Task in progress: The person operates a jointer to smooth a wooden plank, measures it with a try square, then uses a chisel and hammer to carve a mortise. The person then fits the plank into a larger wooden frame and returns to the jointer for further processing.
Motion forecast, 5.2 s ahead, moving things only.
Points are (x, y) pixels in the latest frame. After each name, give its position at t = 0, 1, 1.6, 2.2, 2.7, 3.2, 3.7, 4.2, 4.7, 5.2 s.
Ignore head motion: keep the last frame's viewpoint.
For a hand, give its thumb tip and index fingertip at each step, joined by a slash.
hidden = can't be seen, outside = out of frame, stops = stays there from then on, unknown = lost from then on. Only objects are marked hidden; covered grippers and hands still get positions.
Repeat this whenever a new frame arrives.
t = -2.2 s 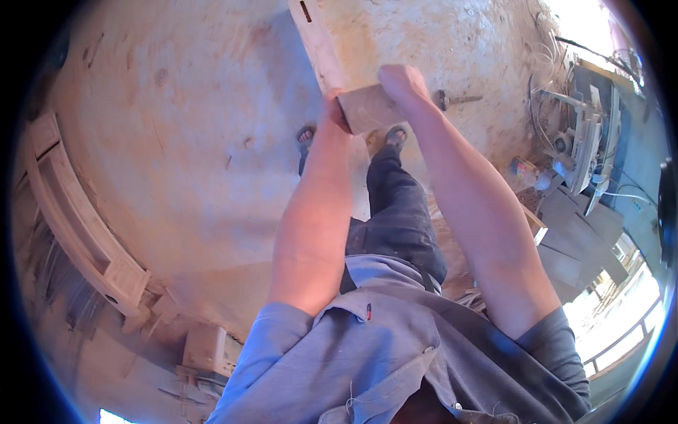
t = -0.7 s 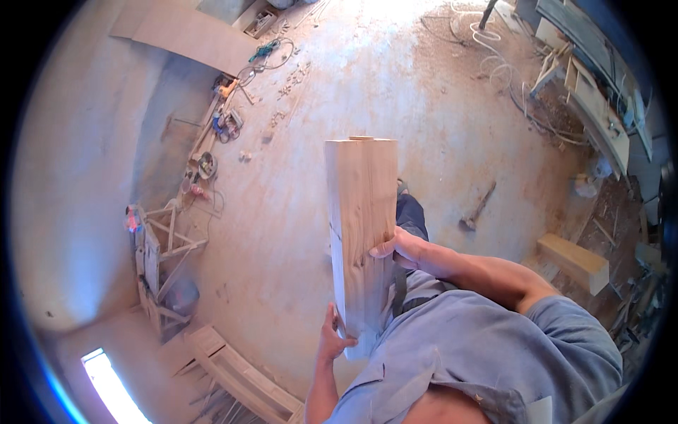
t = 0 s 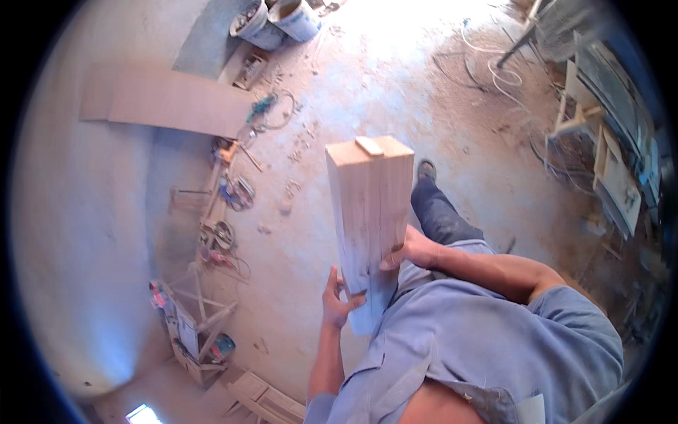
thick wooden beam with tenon: (370, 228) outside outside outside hidden hidden hidden hidden hidden hidden
left hand: (367, 300)/(336, 267) outside outside outside unknown
right hand: (388, 265)/(373, 240) outside outside outside unknown

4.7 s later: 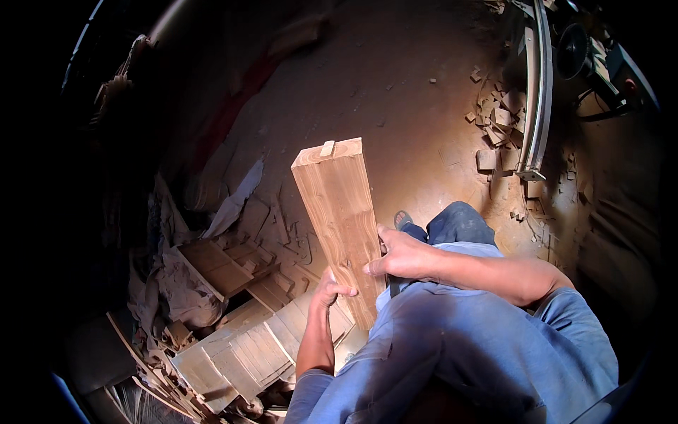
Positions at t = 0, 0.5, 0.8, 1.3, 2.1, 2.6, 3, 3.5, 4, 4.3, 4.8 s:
thick wooden beam with tenon: (342, 223) (353, 62) outside outside outside hidden hidden hidden hidden hidden hidden
left hand: (354, 292)/(355, 259) (341, 120)/(344, 106) (356, 28)/(359, 25) outside outside unknown
right hand: (369, 269)/(369, 238) (370, 52)/(369, 60) outside outside unknown

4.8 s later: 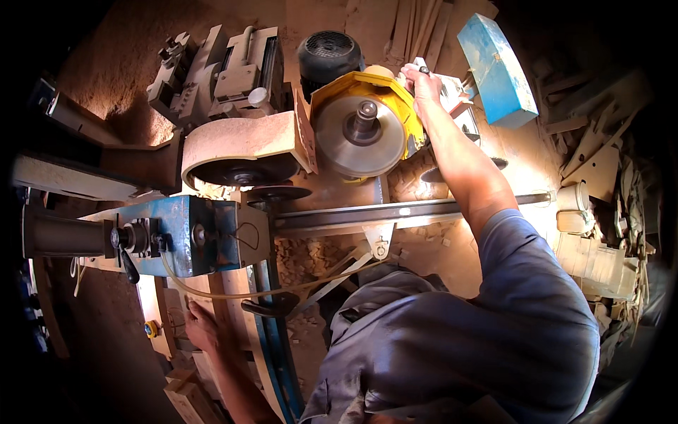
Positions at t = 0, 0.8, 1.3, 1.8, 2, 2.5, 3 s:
thick wooden beam with tenon: (206, 302) (205, 304) (202, 309) (207, 316) (208, 306) (207, 316) (201, 318)
adjustment crank with black handle: (422, 73) (415, 81) (420, 64) (413, 57) (394, 59) (402, 44) (392, 53)
right hand: (406, 68)/(406, 64) (399, 55)/(400, 54) (404, 47)/(401, 48) (398, 41)/(395, 43) (381, 39)/(379, 41) (383, 20)/(382, 21) (372, 51)/(383, 55)

